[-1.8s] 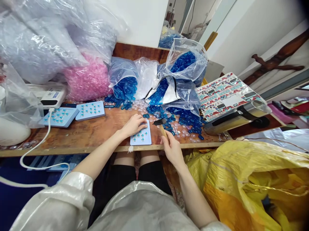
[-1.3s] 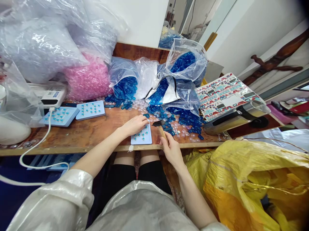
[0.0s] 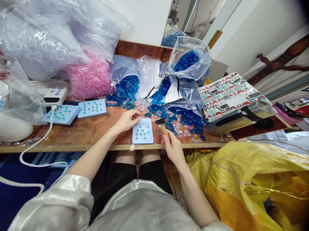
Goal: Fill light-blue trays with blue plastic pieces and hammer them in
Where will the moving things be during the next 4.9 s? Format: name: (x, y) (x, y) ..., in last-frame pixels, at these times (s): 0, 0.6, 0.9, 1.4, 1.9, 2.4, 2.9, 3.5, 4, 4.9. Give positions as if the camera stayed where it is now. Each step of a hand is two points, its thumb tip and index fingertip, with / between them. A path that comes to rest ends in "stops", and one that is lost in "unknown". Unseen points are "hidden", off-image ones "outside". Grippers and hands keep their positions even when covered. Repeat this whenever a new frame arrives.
small wooden-handled hammer: (164, 129) (160, 130) (163, 129) (164, 132) (163, 133) (152, 133) (159, 133) (161, 134) (147, 136) (162, 134)
left hand: (139, 119)/(141, 117) (147, 128)/(150, 123) (145, 124)/(148, 118) (135, 114)/(136, 114) (144, 131)/(147, 128) (144, 132)/(144, 129) (139, 112)/(143, 113) (134, 125)/(136, 120) (137, 136)/(140, 123) (141, 126)/(144, 125)
right hand: (165, 136)/(163, 130) (162, 137)/(159, 129) (164, 136)/(161, 129) (165, 139)/(163, 133) (164, 140)/(162, 134) (156, 140)/(153, 132) (161, 141)/(158, 133) (162, 142)/(160, 134) (151, 143)/(147, 135) (163, 143)/(161, 135)

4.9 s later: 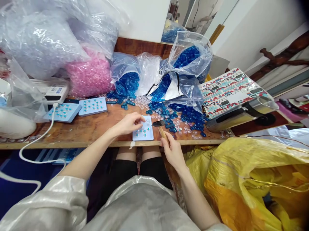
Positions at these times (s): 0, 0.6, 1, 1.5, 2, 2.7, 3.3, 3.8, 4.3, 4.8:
small wooden-handled hammer: (162, 131) (160, 133) (153, 131) (164, 133) (163, 134) (164, 136) (159, 134) (157, 135) (157, 130) (163, 131)
left hand: (141, 123)/(144, 122) (142, 132)/(142, 131) (142, 133)/(142, 128) (143, 109)/(145, 108) (146, 132)/(148, 131) (145, 130)/(147, 127) (143, 132)/(144, 131) (143, 132)/(143, 131) (143, 132)/(141, 130) (139, 107)/(143, 107)
right hand: (163, 139)/(161, 132) (161, 141)/(159, 133) (156, 140)/(152, 132) (166, 141)/(164, 133) (165, 142)/(164, 134) (166, 144)/(163, 136) (160, 142)/(158, 133) (158, 143)/(156, 135) (157, 139)/(154, 130) (164, 138)/(162, 132)

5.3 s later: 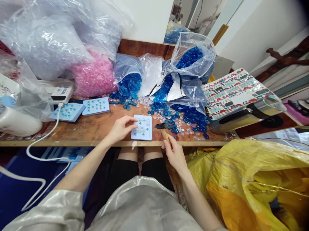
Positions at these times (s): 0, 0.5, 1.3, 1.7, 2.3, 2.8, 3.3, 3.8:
small wooden-handled hammer: (165, 133) (155, 136) (154, 132) (163, 133) stops
left hand: (137, 125)/(137, 121) (136, 135)/(135, 134) (135, 131)/(133, 127) (127, 111)/(130, 110) (129, 107)/(132, 103) (129, 111)/(131, 109) (132, 108)/(134, 104) (132, 113)/(133, 110)
right hand: (165, 141)/(163, 135) (158, 145)/(155, 136) (155, 141)/(152, 131) (164, 140)/(162, 135) stops

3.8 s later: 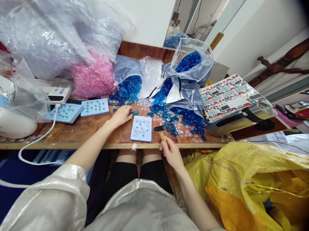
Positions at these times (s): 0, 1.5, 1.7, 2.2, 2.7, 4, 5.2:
small wooden-handled hammer: (162, 136) (172, 137) (173, 137) (172, 137) (171, 137) (171, 138) (165, 133)
long blue plastic piece: (135, 112) (146, 125) stops
short blue plastic piece: hidden hidden hidden (154, 112) (148, 131) (150, 134) (146, 129)
left hand: (132, 114)/(133, 112) (141, 111)/(144, 110) (148, 109)/(149, 108) (150, 110)/(153, 110) (150, 126)/(154, 127) (146, 134)/(147, 131) (146, 131)/(149, 124)
right hand: (163, 142)/(161, 137) (173, 144)/(170, 139) (173, 143)/(170, 138) (173, 143)/(170, 139) (172, 143)/(169, 138) (172, 144)/(169, 138) (166, 141)/(163, 133)

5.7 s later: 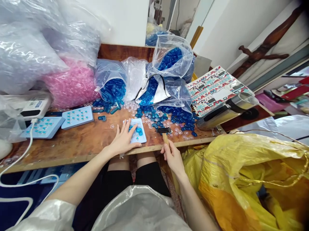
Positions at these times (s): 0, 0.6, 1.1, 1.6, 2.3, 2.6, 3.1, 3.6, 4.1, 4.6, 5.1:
small wooden-handled hammer: (166, 139) (176, 144) (181, 145) (183, 144) (168, 142) (168, 144) (161, 145) (141, 133) (144, 135) (142, 134) (140, 135)
left hand: (140, 144)/(137, 125) (148, 126)/(151, 123) (165, 130)/(164, 128) (174, 122)/(175, 122) (127, 133)/(130, 131) (130, 134)/(133, 133) (130, 135)/(134, 134) (129, 133)/(132, 132) (132, 135)/(133, 131) (129, 134)/(132, 132) (128, 134)/(131, 133)
right hand: (165, 144)/(162, 144) (175, 145)/(172, 147) (179, 146)/(176, 148) (182, 147)/(178, 148) (166, 145)/(163, 144) (166, 147)/(163, 148) (159, 148)/(157, 152) (144, 140)/(141, 133) (147, 142)/(144, 135) (145, 142)/(142, 134) (143, 142)/(140, 134)

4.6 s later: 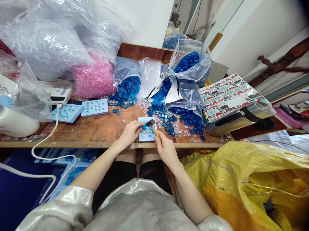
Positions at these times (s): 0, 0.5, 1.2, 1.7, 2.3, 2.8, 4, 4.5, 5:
small wooden-handled hammer: (154, 130) (152, 131) (152, 131) (173, 134) (173, 136) (174, 135) (162, 138) stops
left hand: (141, 128)/(145, 127) (140, 129)/(143, 128) (141, 128)/(143, 125) (155, 125)/(156, 118) (128, 109)/(127, 107) (128, 115)/(126, 113) (149, 135)/(148, 133) stops
right hand: (156, 138)/(154, 131) (155, 138)/(152, 130) (156, 137)/(153, 129) (172, 135)/(170, 139) (172, 137)/(169, 140) (173, 137)/(170, 142) (165, 146)/(162, 137) stops

